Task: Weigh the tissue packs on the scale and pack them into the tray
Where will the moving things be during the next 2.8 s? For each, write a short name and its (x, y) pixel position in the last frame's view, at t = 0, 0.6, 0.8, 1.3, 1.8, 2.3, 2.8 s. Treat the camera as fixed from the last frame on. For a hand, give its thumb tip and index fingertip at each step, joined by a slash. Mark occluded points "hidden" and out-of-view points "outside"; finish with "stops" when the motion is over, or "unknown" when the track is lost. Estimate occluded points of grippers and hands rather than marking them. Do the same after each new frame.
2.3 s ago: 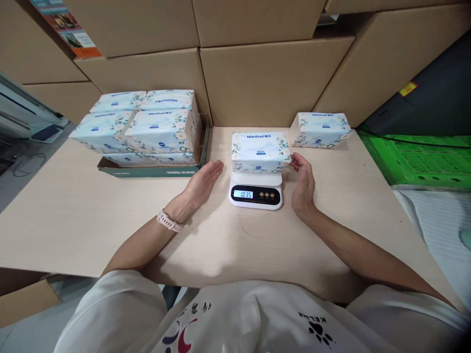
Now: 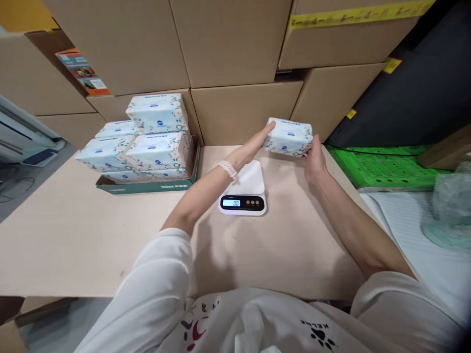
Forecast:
floral Manhua tissue pack: (288, 137) (243, 167) stops
left hand: (277, 122)/(287, 128) (222, 165)/(233, 157) (209, 170)/(219, 163) (201, 180)/(212, 177) stops
right hand: (317, 132)/(297, 138) (267, 176)/(264, 161) (279, 175)/(273, 163) (283, 176)/(273, 171) stops

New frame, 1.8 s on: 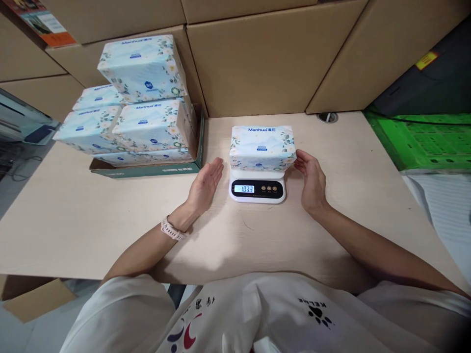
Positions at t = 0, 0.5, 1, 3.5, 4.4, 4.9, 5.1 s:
floral Manhua tissue pack: (263, 147) (263, 147) (263, 147) (263, 147) (132, 101) (244, 98) (259, 132)
left hand: (209, 162)/(220, 156) (209, 162)/(220, 156) (209, 161)/(220, 156) (67, 95)/(36, 74) unknown
right hand: (312, 157)/(294, 151) (312, 157)/(294, 151) (312, 157)/(294, 152) (188, 116)/(187, 74) (156, 57)/(157, 86) (307, 120)/(258, 94) (308, 155)/(278, 129)

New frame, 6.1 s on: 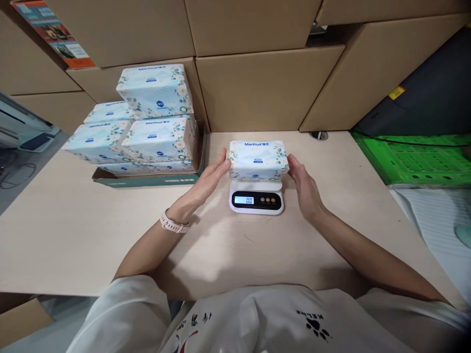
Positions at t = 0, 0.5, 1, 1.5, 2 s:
left hand: (230, 160)/(232, 147) (211, 154)/(214, 148) stops
right hand: (302, 165)/(286, 152) (310, 166)/(292, 160) stops

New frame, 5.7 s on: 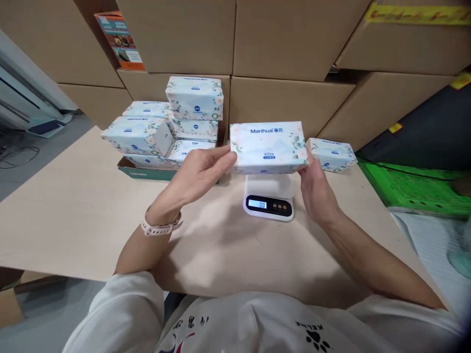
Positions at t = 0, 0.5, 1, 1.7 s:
floral Manhua tissue pack: (268, 147) (279, 168) (277, 171) (276, 170)
left hand: (242, 149)/(229, 168) (271, 173)/(261, 183) (264, 167)/(259, 175) (243, 152)/(246, 153)

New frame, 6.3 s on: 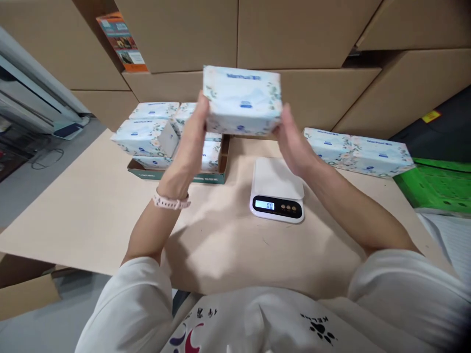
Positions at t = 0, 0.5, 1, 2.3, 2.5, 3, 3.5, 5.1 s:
floral Manhua tissue pack: (242, 100) (287, 168) (286, 170) (286, 170) (286, 170) (375, 162) (384, 183) (389, 177)
floral Manhua tissue pack: (188, 116) (188, 116) (188, 116) (188, 116) (188, 116) (188, 116) (188, 116) (255, 122)
right hand: (278, 105)/(256, 105) (320, 178)/(298, 164) (337, 181)/(321, 167) (333, 183)/(312, 175) (327, 183)/(310, 174) (397, 185)/(387, 168) (424, 190)/(417, 186) (295, 124)/(279, 107)

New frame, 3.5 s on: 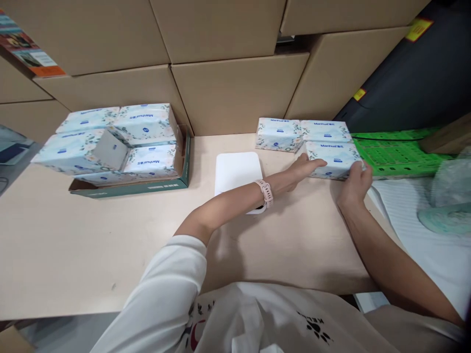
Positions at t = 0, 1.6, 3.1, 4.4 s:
floral Manhua tissue pack: (332, 160) (323, 157) stops
floral Manhua tissue pack: (148, 124) (201, 120) (240, 159) (240, 159)
right hand: (361, 161)/(357, 159) (230, 119)/(218, 102) (286, 181)/(278, 164) (285, 180)/(277, 163)

